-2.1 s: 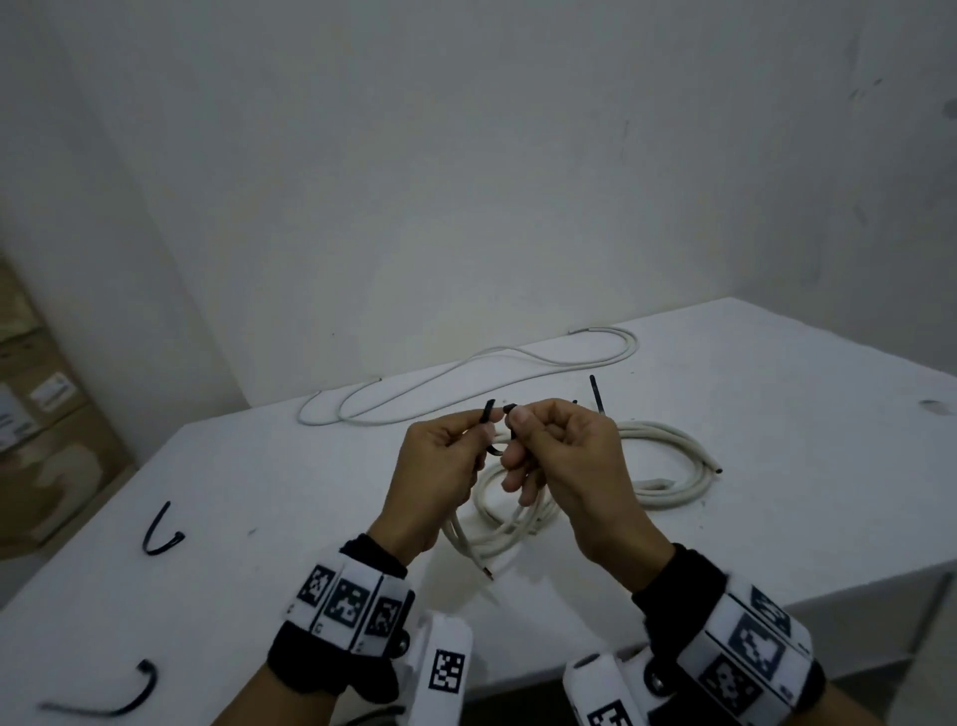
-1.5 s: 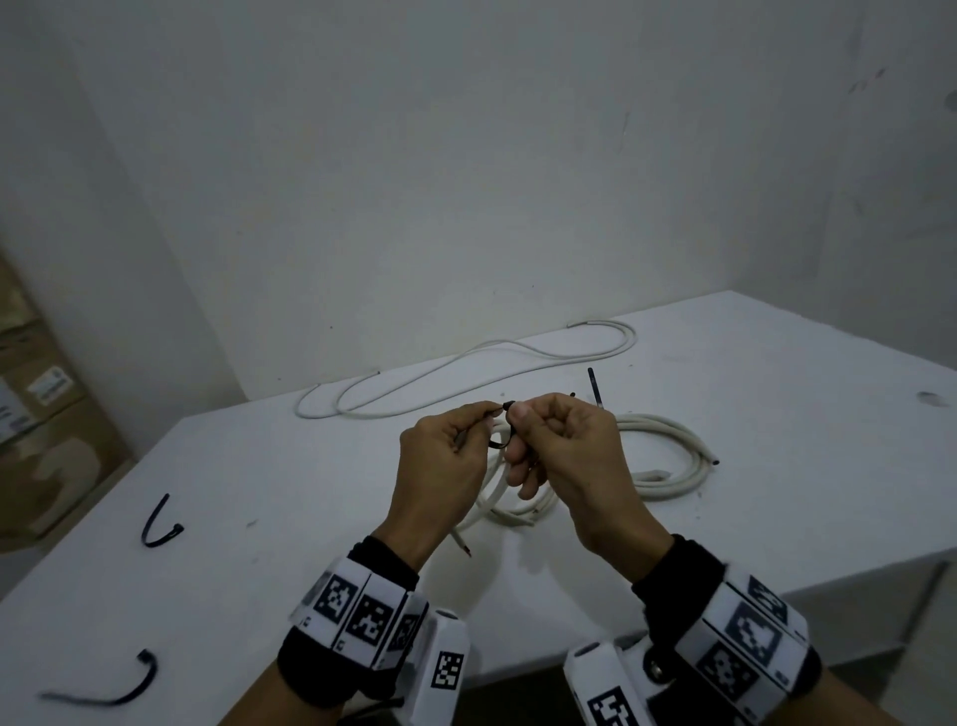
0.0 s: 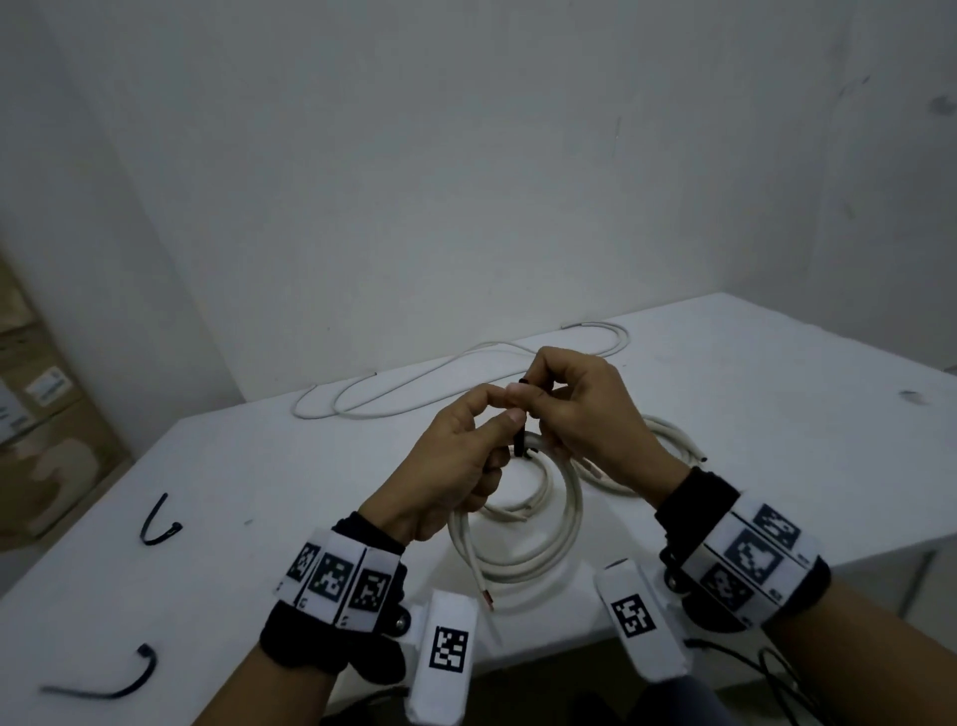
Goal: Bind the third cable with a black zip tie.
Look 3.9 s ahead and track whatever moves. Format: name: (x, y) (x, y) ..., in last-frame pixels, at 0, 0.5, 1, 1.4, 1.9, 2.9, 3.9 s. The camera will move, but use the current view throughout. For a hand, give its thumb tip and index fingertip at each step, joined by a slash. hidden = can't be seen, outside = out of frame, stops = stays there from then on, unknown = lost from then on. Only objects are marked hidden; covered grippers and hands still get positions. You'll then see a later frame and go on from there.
coiled white cable: (519, 516) (517, 526) (545, 542) (513, 520) (514, 497) (514, 464) (501, 458)
black zip tie: (520, 427) (519, 394) (541, 398) (502, 388) (496, 380) (546, 364) (524, 381)
left hand: (519, 406)/(527, 407) (511, 434)/(537, 447) (549, 434)/(557, 468) (511, 421)/(514, 445) (492, 395)/(500, 423) (479, 478)/(467, 447) (472, 461)/(459, 467)
right hand: (506, 384)/(538, 401) (508, 329)/(532, 347) (524, 331)/(548, 350) (532, 380)/(513, 418) (538, 428)/(524, 435) (551, 435)/(541, 423) (539, 450)/(542, 431)

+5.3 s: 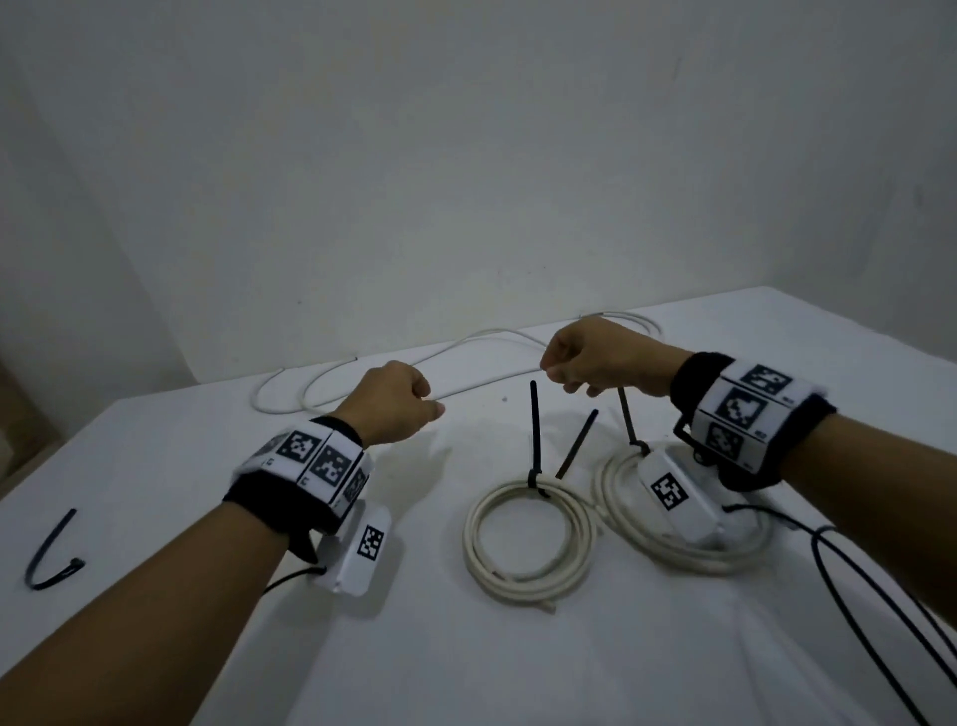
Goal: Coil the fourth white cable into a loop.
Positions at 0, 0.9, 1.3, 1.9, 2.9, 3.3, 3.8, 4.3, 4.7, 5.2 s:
long white cable: (486, 382) (493, 267) (521, 68) (571, 241) (442, 662) (495, 456) (540, 510) (502, 424) (438, 476) (370, 474)
left hand: (444, 402)/(426, 389) (383, 257)/(396, 274) (280, 196)/(311, 212) (385, 274)/(429, 322) (424, 387)/(408, 426) (326, 404)/(331, 436) (438, 321)/(440, 316) (384, 341)/(430, 358) (366, 357)/(362, 389) (309, 349)/(289, 390)
right hand: (551, 372)/(546, 374) (600, 309)/(607, 306) (746, 122)/(742, 186) (695, 221)/(692, 298) (417, 325)/(432, 458) (551, 328)/(539, 365) (522, 352)/(520, 405) (538, 283)/(505, 323) (489, 311)/(473, 335) (451, 372)/(470, 372)

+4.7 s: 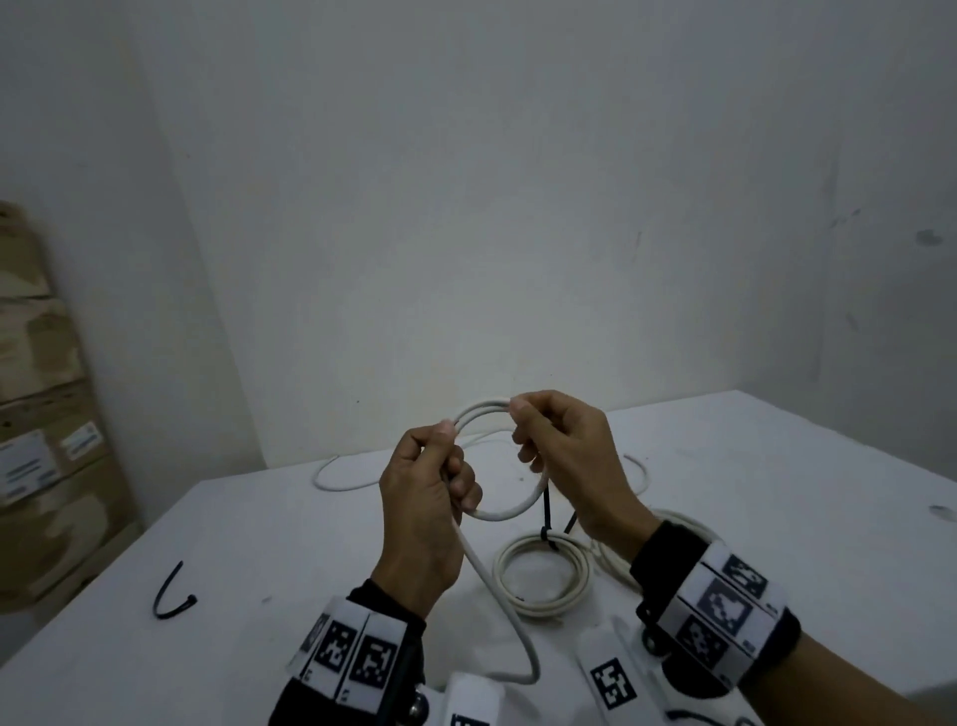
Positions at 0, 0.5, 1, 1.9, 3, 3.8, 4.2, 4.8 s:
long white cable: (498, 461) (469, 463) (451, 460) (399, 481) (433, 520) (454, 593) (464, 569) (480, 570)
left hand: (450, 423)/(452, 438) (420, 419)/(415, 438) (403, 424)/(391, 449) (339, 450)/(318, 482) (370, 463)/(344, 495) (388, 518)/(357, 559) (391, 529)/(361, 566) (429, 530)/(396, 563)
right hand: (515, 399)/(507, 412) (495, 431)/(504, 432) (492, 426)/(512, 411) (521, 446)/(496, 454) (578, 508)/(574, 523) (538, 563)/(530, 534) (580, 451)/(569, 462) (533, 468)/(512, 463)

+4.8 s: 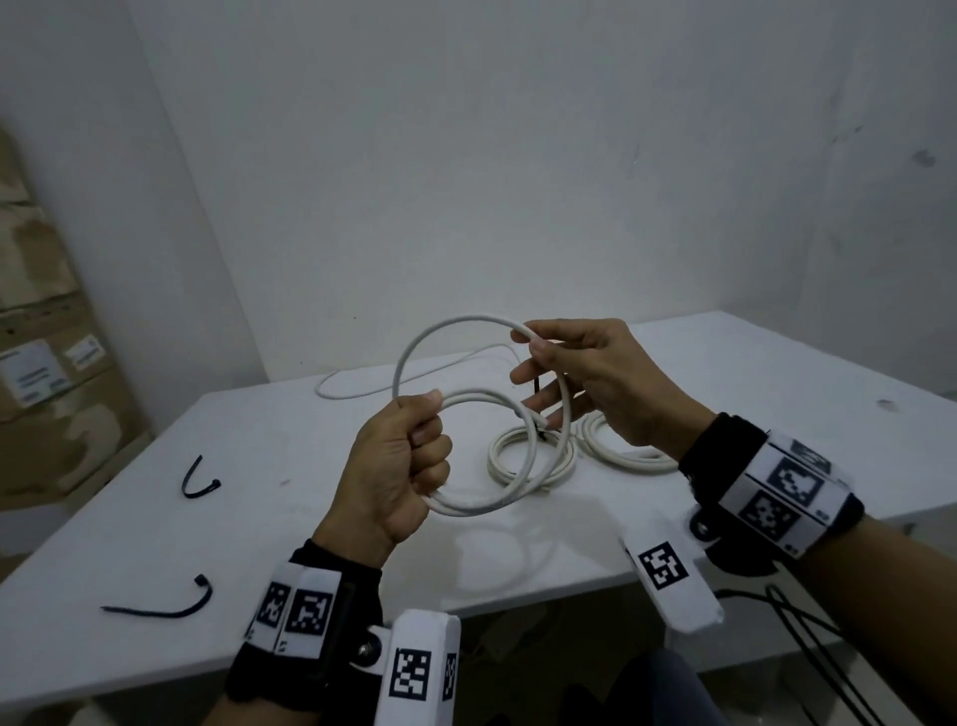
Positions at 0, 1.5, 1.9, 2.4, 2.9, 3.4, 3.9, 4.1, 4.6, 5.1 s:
long white cable: (481, 427) (494, 456) (506, 441) (510, 383) (484, 355) (456, 353) (482, 376) (480, 381) (490, 400) (487, 421)
left hand: (436, 397)/(408, 420) (486, 390)/(493, 405) (484, 362)/(450, 383) (469, 297)/(497, 341) (432, 293)/(463, 315) (384, 314)/(425, 325) (413, 338)/(452, 351) (413, 345)/(451, 356) (427, 364)/(461, 379) (442, 359)/(472, 384)
right hand: (529, 339)/(511, 339) (488, 383)/(475, 392) (491, 369)/(485, 378) (489, 303)/(482, 314) (476, 298)/(477, 263) (542, 357)/(537, 362) (522, 354)/(511, 360) (515, 367)/(495, 372) (560, 333)/(501, 362) (480, 393)/(500, 323)

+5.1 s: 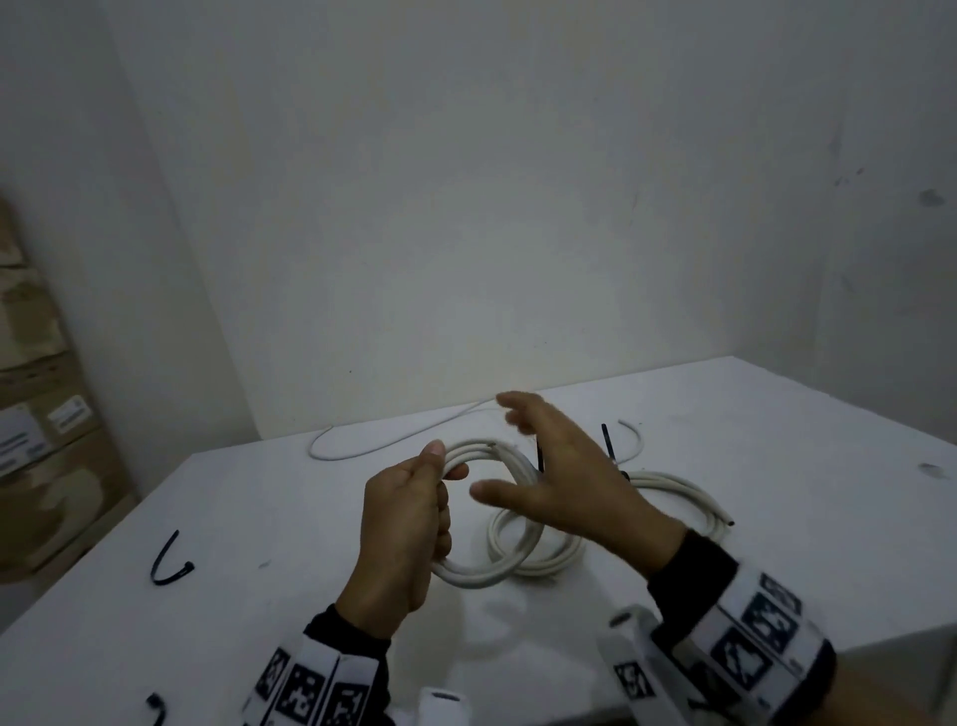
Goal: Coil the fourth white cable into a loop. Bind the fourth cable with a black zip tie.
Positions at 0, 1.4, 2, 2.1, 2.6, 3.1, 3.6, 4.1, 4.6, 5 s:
long white cable: (481, 512) (305, 562) (47, 637) (34, 649) (193, 567) (495, 484) (550, 507) (538, 522) (540, 507) (545, 510)
black zip tie: (156, 708) (156, 708) (156, 708) outside (358, 521) (502, 487) (522, 469) (527, 485) (542, 471) (545, 474)
left hand: (431, 441)/(464, 467) (228, 522)/(289, 523) outside outside (125, 512)/(98, 543) (458, 414)/(447, 442) (538, 437)/(552, 439) (532, 443)/(550, 445) (532, 451)/(552, 448) (540, 453)/(562, 455)
right hand: (472, 483)/(495, 397) (345, 518)/(343, 534) (134, 708)/(126, 687) outside/(133, 725) (359, 536)/(355, 553) (531, 512)/(518, 517) (560, 488)/(547, 481) (572, 467)/(566, 483) (571, 435)/(565, 460) (572, 440)/(563, 469)

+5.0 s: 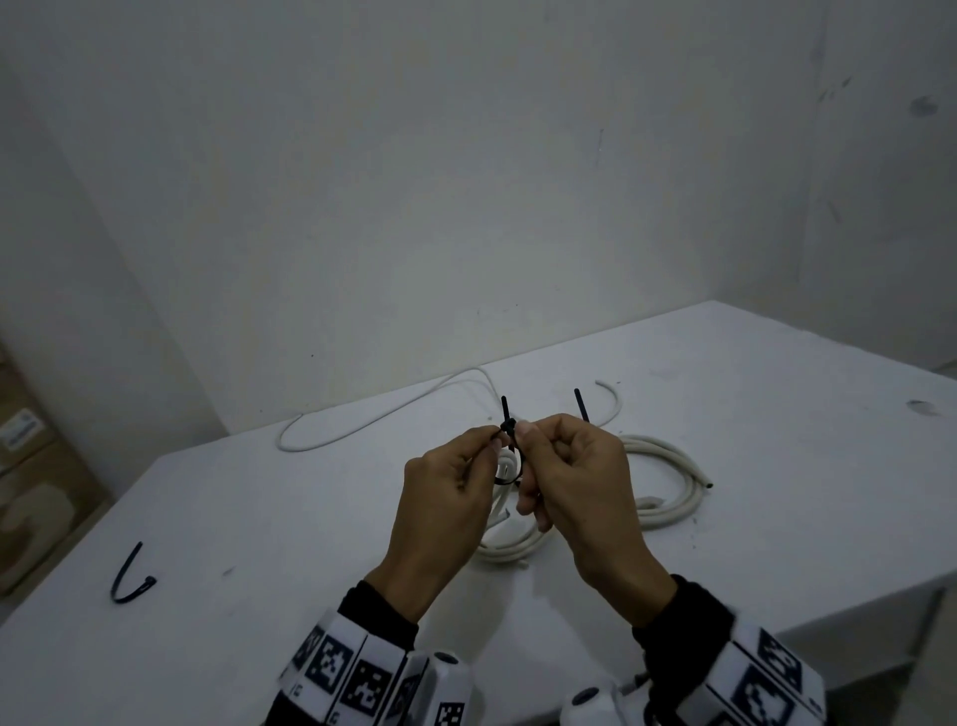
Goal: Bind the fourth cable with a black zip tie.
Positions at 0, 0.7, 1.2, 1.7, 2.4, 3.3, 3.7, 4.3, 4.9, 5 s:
long white cable: (499, 501) (505, 504) (504, 559) (527, 584) (550, 579) (507, 544) (504, 525) (496, 507) (499, 492) (501, 500)
black zip tie: (510, 454) (507, 459) (512, 479) (523, 451) (526, 435) (464, 411) (476, 399) (472, 396) (472, 413) (475, 427)
left hand: (490, 439)/(515, 438) (491, 443)/(517, 461) (495, 424)/(510, 460) (521, 481)/(542, 503) (547, 471)/(532, 482) (484, 445)/(452, 468) (495, 491)/(482, 499) (494, 528)/(510, 538) (505, 515)/(493, 518) (510, 521)/(490, 521)
right hand: (521, 423)/(514, 456) (510, 434)/(509, 434) (498, 434)/(510, 442) (511, 377)/(526, 394) (511, 418)/(517, 427) (509, 479)/(512, 503) (512, 462)/(512, 487) (521, 511)/(521, 495) (535, 494)/(531, 483) (533, 498)/(533, 490)

